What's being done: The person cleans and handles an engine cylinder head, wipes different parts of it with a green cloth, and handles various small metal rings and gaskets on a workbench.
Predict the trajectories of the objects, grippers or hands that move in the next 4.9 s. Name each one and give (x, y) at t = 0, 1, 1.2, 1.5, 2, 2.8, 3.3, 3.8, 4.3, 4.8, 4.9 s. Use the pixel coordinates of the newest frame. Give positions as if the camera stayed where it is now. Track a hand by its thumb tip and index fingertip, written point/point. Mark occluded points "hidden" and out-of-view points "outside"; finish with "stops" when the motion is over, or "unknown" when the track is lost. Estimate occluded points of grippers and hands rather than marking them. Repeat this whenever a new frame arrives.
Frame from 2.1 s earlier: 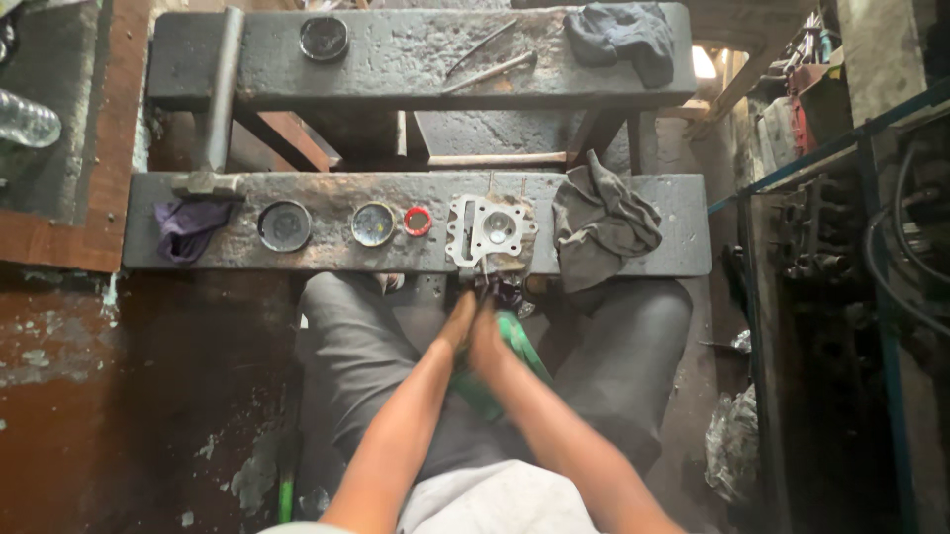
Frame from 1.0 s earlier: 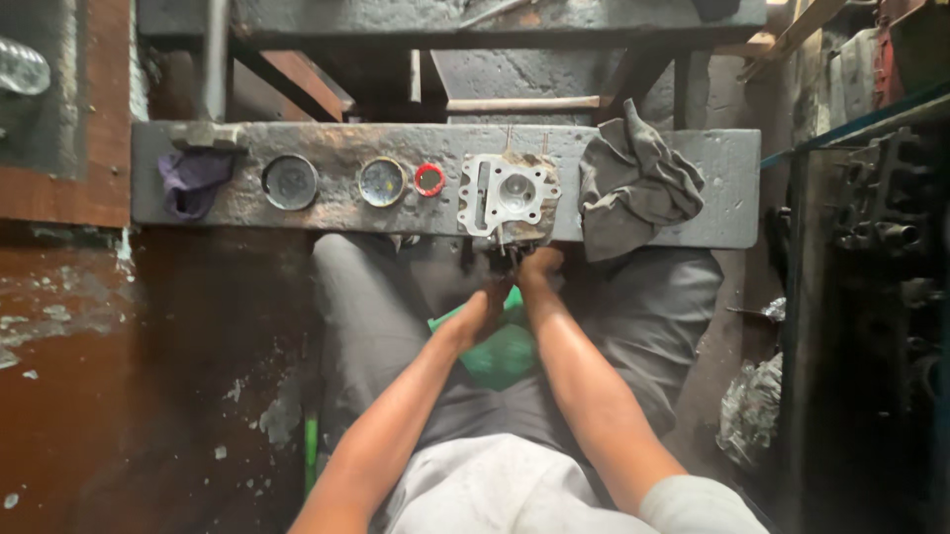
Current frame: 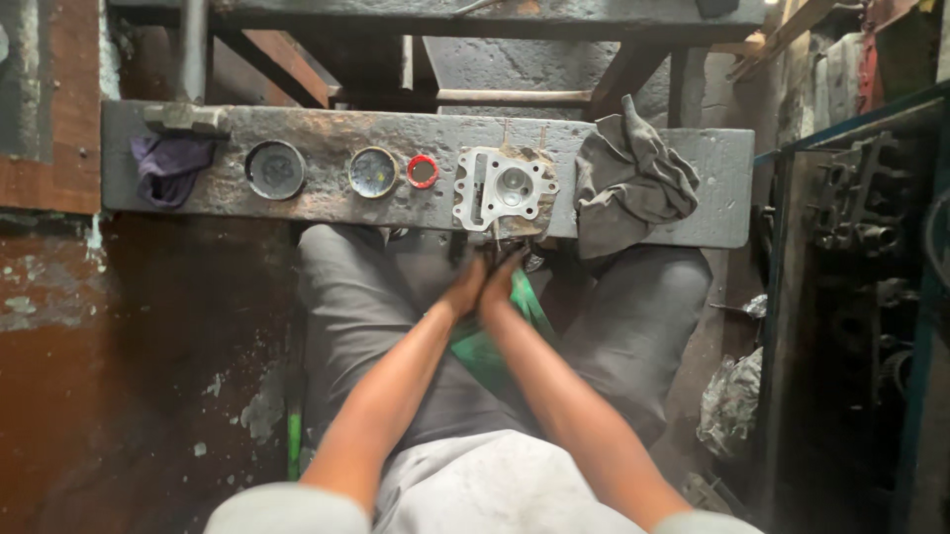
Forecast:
left hand: (492, 259)/(505, 256) (492, 256)/(495, 265) (488, 265)/(499, 266) (480, 251)/(497, 252) (500, 276)/(498, 256) (384, 208)/(350, 180) (385, 205)/(359, 173) stops
right hand: (506, 251)/(503, 256) (482, 264)/(481, 267) (527, 229)/(525, 233) (481, 264)/(481, 263) (482, 263)/(485, 259) (521, 261)/(527, 246) (500, 265)/(506, 243) (485, 276)/(489, 249) (490, 278)/(491, 262) stops

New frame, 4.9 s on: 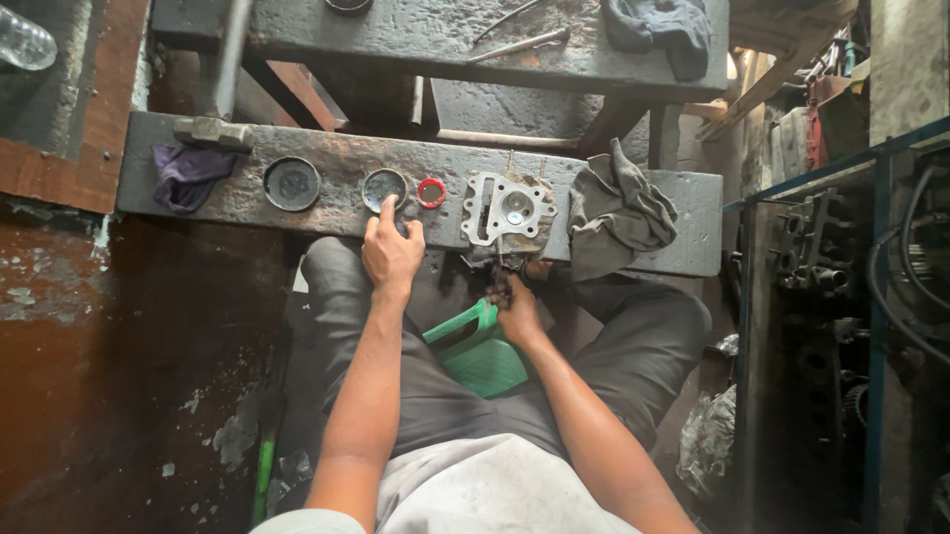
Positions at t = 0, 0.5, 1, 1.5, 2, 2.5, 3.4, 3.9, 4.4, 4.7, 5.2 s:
thin metal valve stem with dark grip: (499, 267) (498, 267) (498, 266) (499, 267) (497, 268) (499, 267) (502, 278) (503, 287) (507, 283) (506, 281) hidden
left hand: (408, 221)/(391, 193) (409, 222)/(391, 194) (409, 222)/(391, 194) (408, 221)/(391, 194) (408, 222)/(391, 195) (428, 225)/(401, 191) (514, 251)/(507, 217) (515, 253)/(510, 220) (516, 253)/(512, 213) (515, 250)/(502, 215) (515, 253)/(507, 221)

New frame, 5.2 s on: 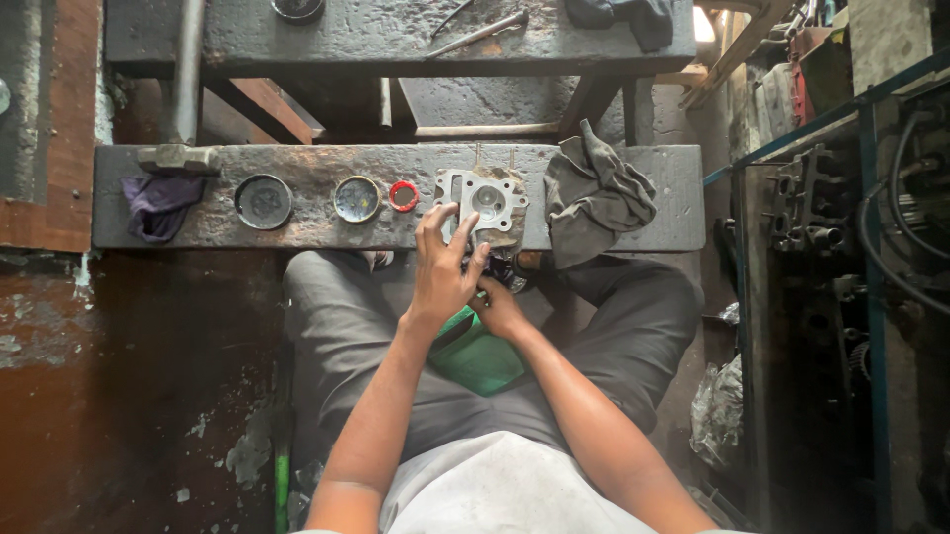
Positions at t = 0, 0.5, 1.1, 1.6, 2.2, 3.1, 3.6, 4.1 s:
left hand: (485, 247)/(473, 215) (486, 248)/(477, 215) (487, 249)/(484, 213) (593, 237)/(594, 203) (578, 242)/(583, 209) (470, 295)/(460, 283) (476, 275)/(475, 274) (484, 274)/(475, 271)
right hand: (471, 296)/(469, 281) (469, 291)/(470, 279) (472, 290)/(471, 277) (465, 296)/(480, 278) (466, 293)/(479, 283) (480, 296)/(477, 277) (469, 307)/(476, 286) (488, 306)/(483, 290)

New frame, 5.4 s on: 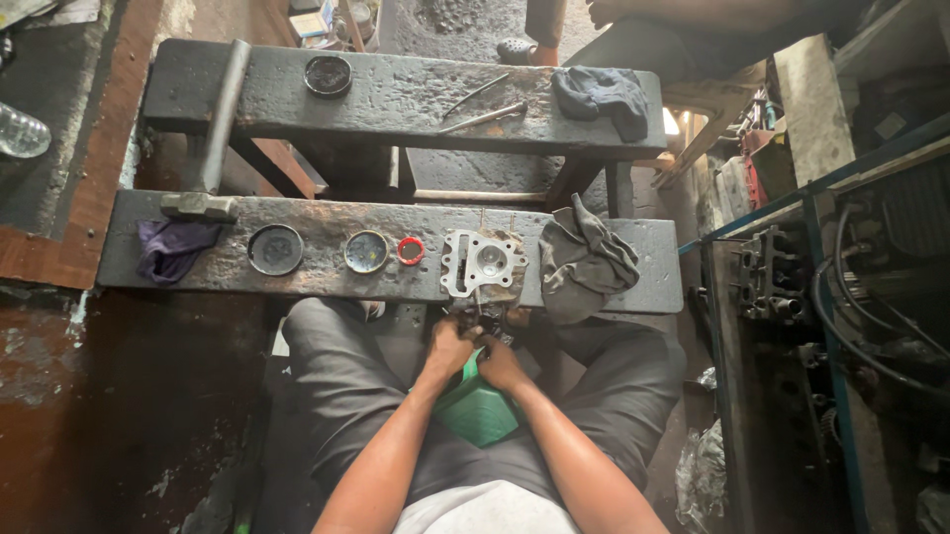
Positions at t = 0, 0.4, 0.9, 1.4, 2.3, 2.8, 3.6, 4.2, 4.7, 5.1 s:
thin metal valve stem with dark grip: (478, 310) (477, 311) (477, 310) (477, 309) (478, 311) (469, 309) (460, 325) (475, 325) (475, 326) (469, 318)
left hand: (479, 330)/(475, 322) (480, 332)/(470, 326) (477, 332)/(468, 324) (464, 330)/(465, 316) (466, 325)/(457, 318) (454, 316)/(459, 311) (461, 338)/(468, 332) (468, 347)/(485, 352) (466, 345)/(480, 341) (465, 350)/(478, 346)
right hand: (482, 352)/(475, 340) (483, 341)/(482, 332) (482, 341)/(481, 329) (476, 342)/(475, 323) (475, 350)/(481, 329) (493, 330)/(496, 320) (492, 325)/(478, 320) (506, 309)/(500, 309) (502, 317)/(497, 316) (507, 306)/(502, 305)

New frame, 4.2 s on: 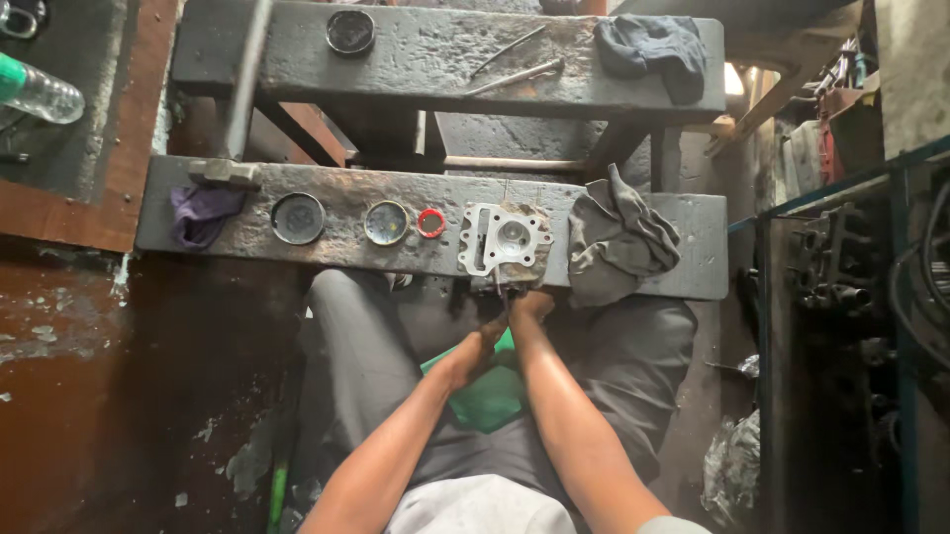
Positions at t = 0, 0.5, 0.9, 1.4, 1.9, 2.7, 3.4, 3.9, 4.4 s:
left hand: (491, 319)/(509, 324) (490, 316)/(505, 312) (488, 321)/(503, 316) (493, 317)/(506, 309) (492, 317)/(506, 312) (491, 302)/(504, 307) (393, 257)/(363, 234) (390, 257)/(367, 237) (393, 258)/(369, 238)
right hand: (533, 280)/(528, 279) (530, 288)/(525, 285) (535, 276)/(531, 275) (532, 280)/(529, 278) (530, 281)/(529, 278) (499, 293)/(506, 285) (502, 319)/(505, 306) (504, 307)/(501, 304) (478, 323)/(474, 311)

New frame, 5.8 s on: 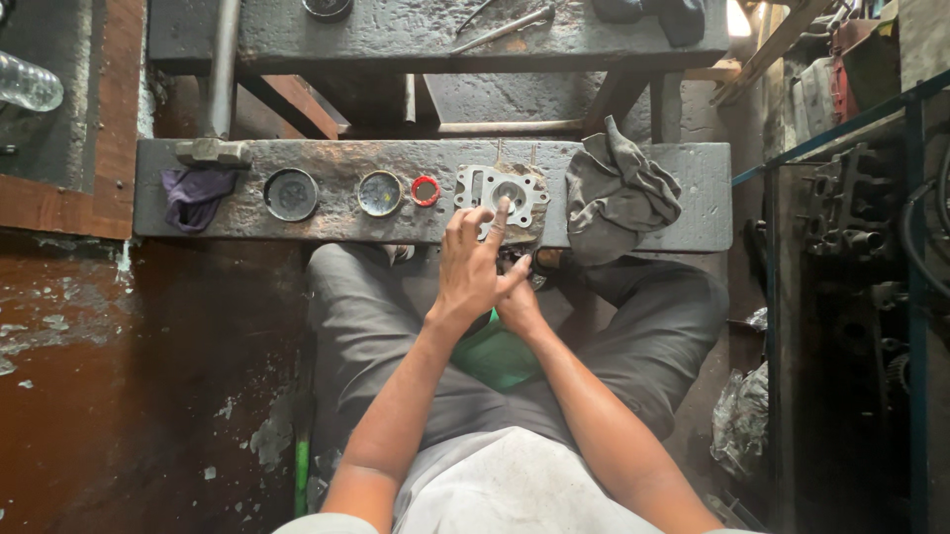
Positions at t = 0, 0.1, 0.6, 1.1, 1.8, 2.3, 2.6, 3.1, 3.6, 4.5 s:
left hand: (522, 261)/(499, 202) (518, 261)/(490, 197) (509, 264)/(492, 202) (508, 268)/(497, 208) (639, 276)/(606, 198) (618, 283)/(600, 234) (516, 296)/(502, 288) (498, 269)/(499, 266) stops
right hand: (487, 281)/(490, 271) (488, 280)/(495, 273) (491, 282)/(501, 271) (492, 281)/(491, 284) (496, 280)/(501, 268) (494, 284)/(498, 270) (497, 285)/(501, 268) (492, 284)/(508, 265) (508, 298)/(510, 281) (514, 285)/(514, 279)

